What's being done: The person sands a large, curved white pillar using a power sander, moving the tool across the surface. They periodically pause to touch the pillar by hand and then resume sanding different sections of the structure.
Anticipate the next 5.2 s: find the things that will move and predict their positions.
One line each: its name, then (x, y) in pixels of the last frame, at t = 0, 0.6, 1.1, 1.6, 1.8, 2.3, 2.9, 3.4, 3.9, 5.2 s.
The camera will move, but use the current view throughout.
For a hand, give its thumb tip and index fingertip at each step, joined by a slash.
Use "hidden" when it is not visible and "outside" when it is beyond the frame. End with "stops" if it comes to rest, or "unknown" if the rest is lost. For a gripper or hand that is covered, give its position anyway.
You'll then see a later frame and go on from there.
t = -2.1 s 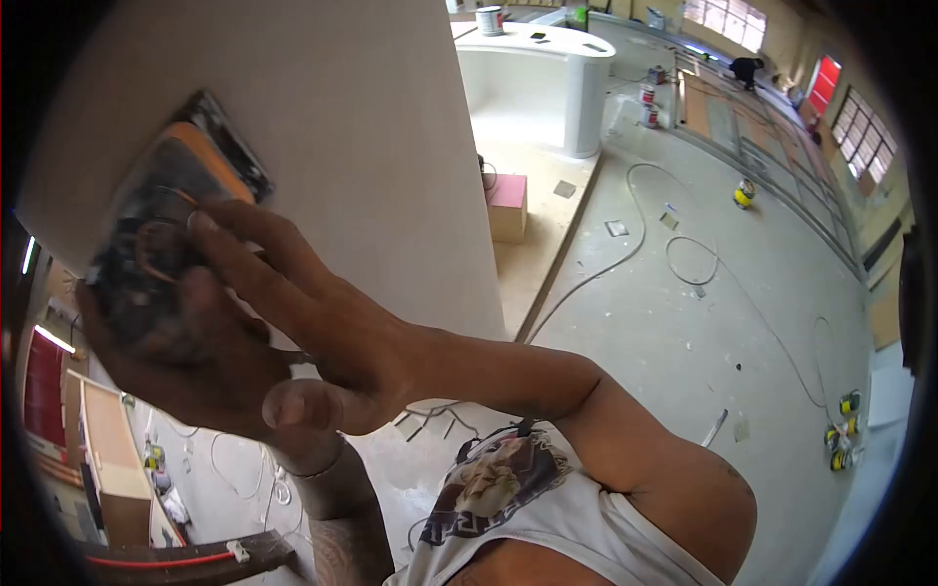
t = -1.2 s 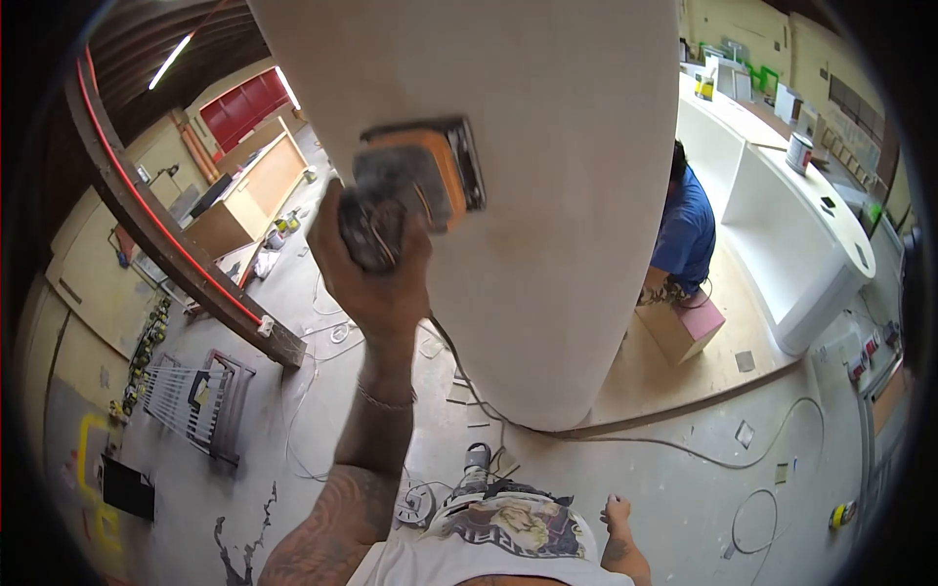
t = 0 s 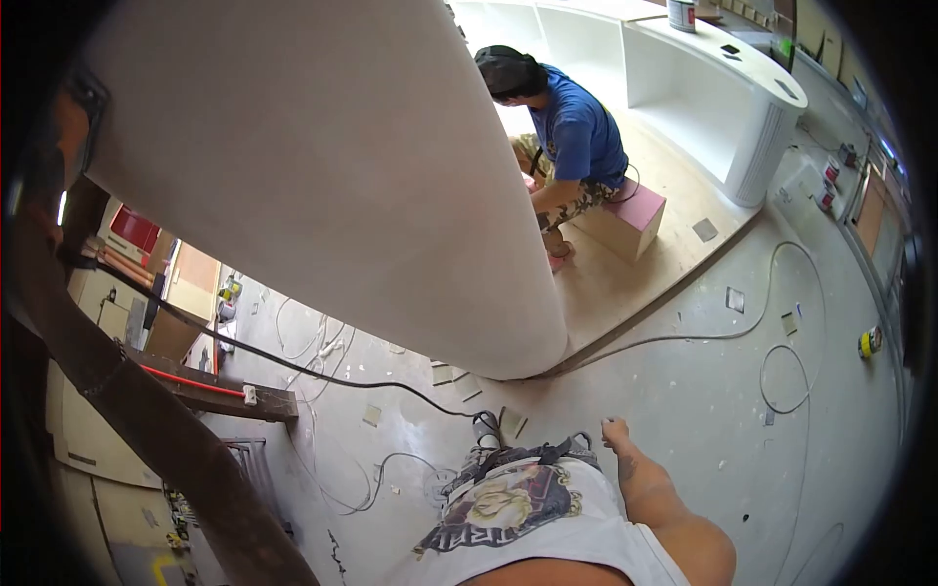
orange and black corded power sander: (62, 146) (129, 208) (210, 258) (91, 179) (71, 118) (108, 178) (201, 271) (153, 253) (105, 232) (91, 160)
right hand: (602, 420)/(604, 420) (589, 402)/(590, 403) (607, 425)/(609, 426) (629, 388)/(629, 387) (618, 391)/(618, 395) (604, 400)/(604, 401) (588, 420)/(589, 418) (594, 445)/(593, 446) (599, 427)/(597, 427) (596, 405)/(597, 405)

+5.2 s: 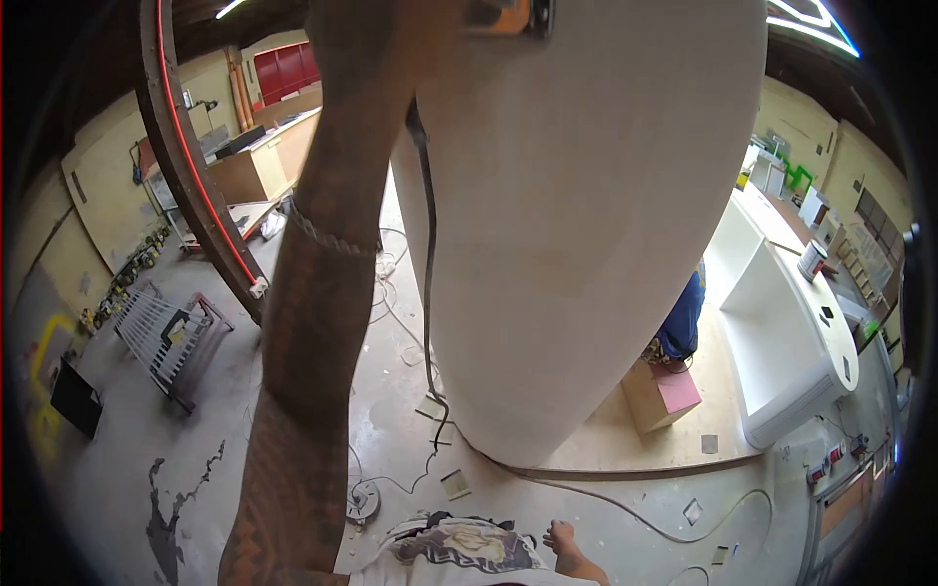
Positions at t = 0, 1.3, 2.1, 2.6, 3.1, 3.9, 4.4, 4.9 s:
orange and black corded power sander: (501, 18) (492, 239) (469, 203) (490, 68) (464, 119) (430, 196) (467, 267) (439, 113)
left hand: outside (500, 270)/(458, 221) (492, 276)/(477, 210) (488, 22)/outside unknown
right hand: (550, 521)/(549, 521) (554, 487)/(552, 485) (466, 321)/(470, 215) outside unknown

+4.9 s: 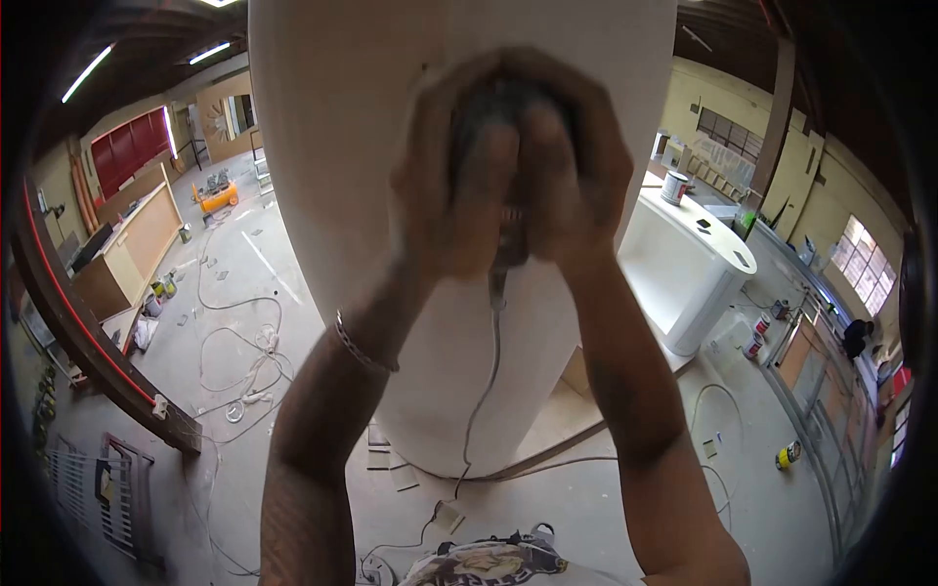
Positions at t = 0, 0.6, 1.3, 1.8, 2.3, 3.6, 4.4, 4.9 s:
orange and black corded power sander: (510, 132) (490, 50) (475, 242) (468, 290) (485, 97) (473, 235) (481, 110) (477, 295)
left hand: (501, 145)/(484, 73) outside (455, 287)/(457, 221) (451, 346)/(450, 294) outside (440, 279)/(444, 205) outside (476, 363)/(470, 305)
right hand: (525, 134)/(518, 86) outside (481, 278)/(474, 229) (470, 342)/(463, 306) outside (478, 273)/(473, 221) outside (488, 351)/(480, 313)

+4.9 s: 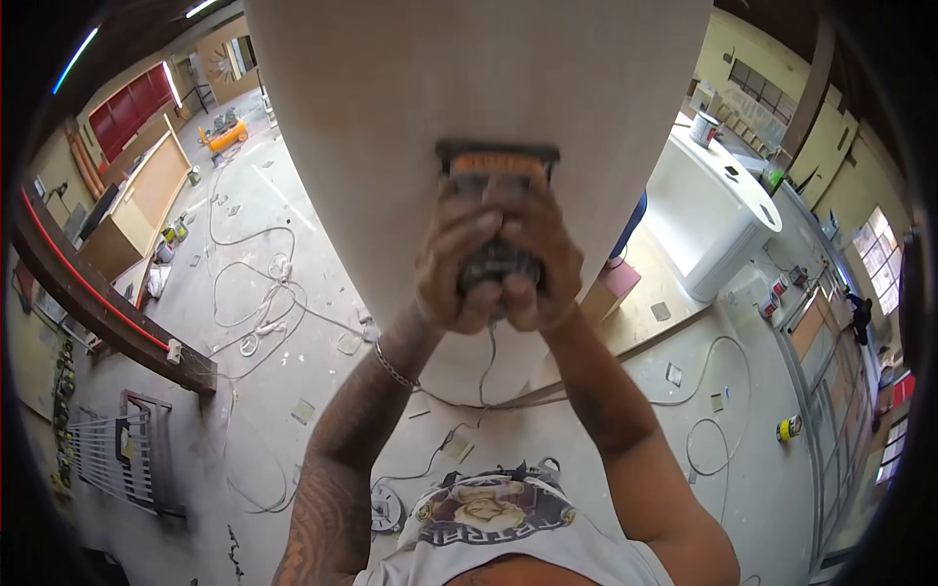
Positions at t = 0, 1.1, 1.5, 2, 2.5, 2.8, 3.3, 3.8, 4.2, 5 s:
orange and black corded power sander: (498, 205) outside (541, 88) outside (574, 1) outside outside (526, 169) outside (608, 92)

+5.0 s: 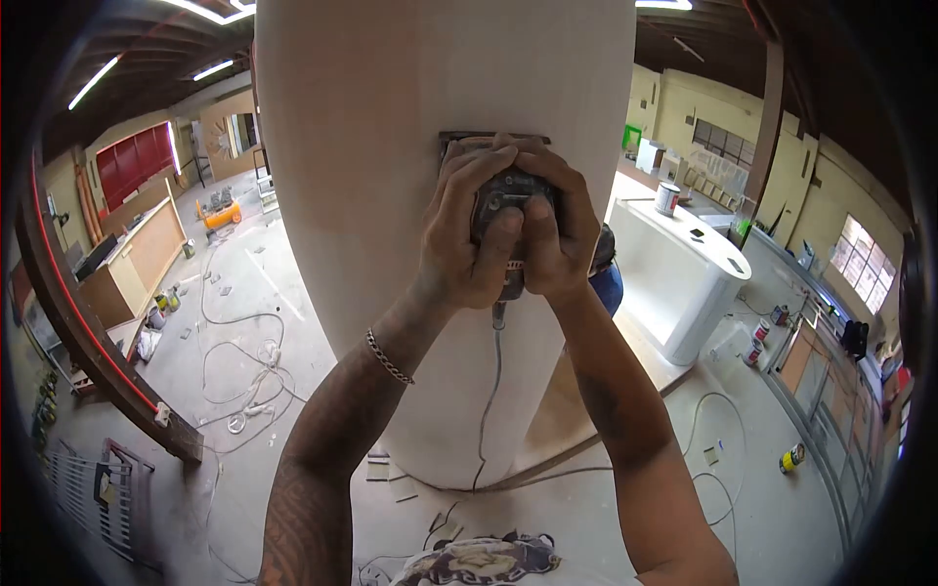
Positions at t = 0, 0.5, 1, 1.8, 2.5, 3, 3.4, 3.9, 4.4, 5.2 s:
orange and black corded power sander: (507, 198) (506, 9) (523, 54) (537, 66) (541, 29) (511, 213) (533, 60) (504, 18) (502, 198) (544, 6)
left hand: (515, 204)/(509, 144) outside (524, 28)/(500, 3) (541, 41)/(526, 12) outside (536, 249)/(537, 202) (511, 42)/(517, 15) (513, 444)/(510, 422) (452, 511)/(458, 509) (462, 499)/(468, 483)
right hand: (533, 188)/(525, 149) outside (551, 23)/outside (572, 27)/(545, 7) outside (554, 244)/(553, 200) (530, 29)/(550, 5) outside (492, 210)/(517, 176) outside

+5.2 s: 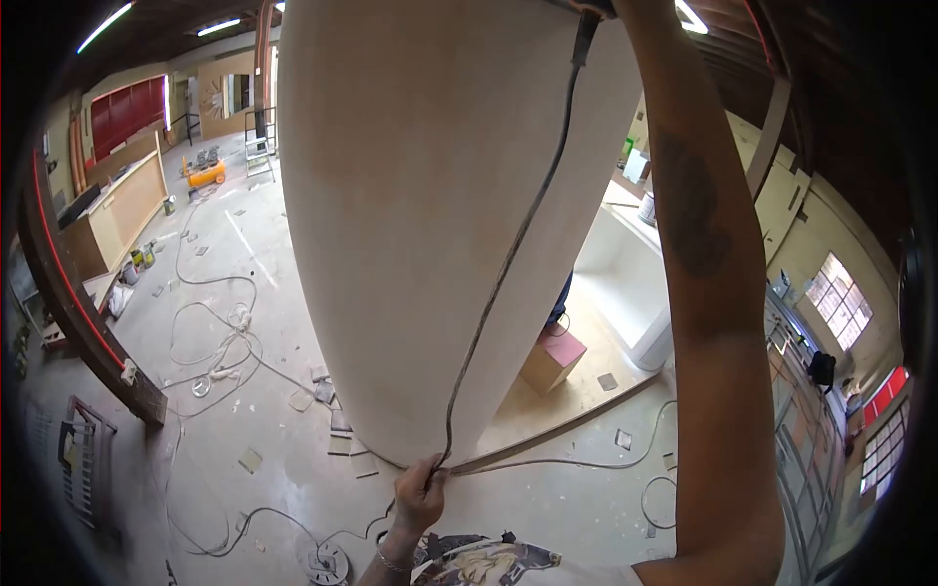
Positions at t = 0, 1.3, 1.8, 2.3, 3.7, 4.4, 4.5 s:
orange and black corded power sander: (586, 7) (558, 41) outside (508, 42) (555, 21) (533, 34) (532, 27)
left hand: (438, 467)/(444, 452) (406, 458)/(413, 450) (407, 446)/(415, 436) (395, 452)/(402, 443) (392, 451)/(402, 443) (402, 454)/(409, 446) (403, 454)/(410, 446)
right hand: outside (571, 16)/(598, 6) outside outside outside outside outside

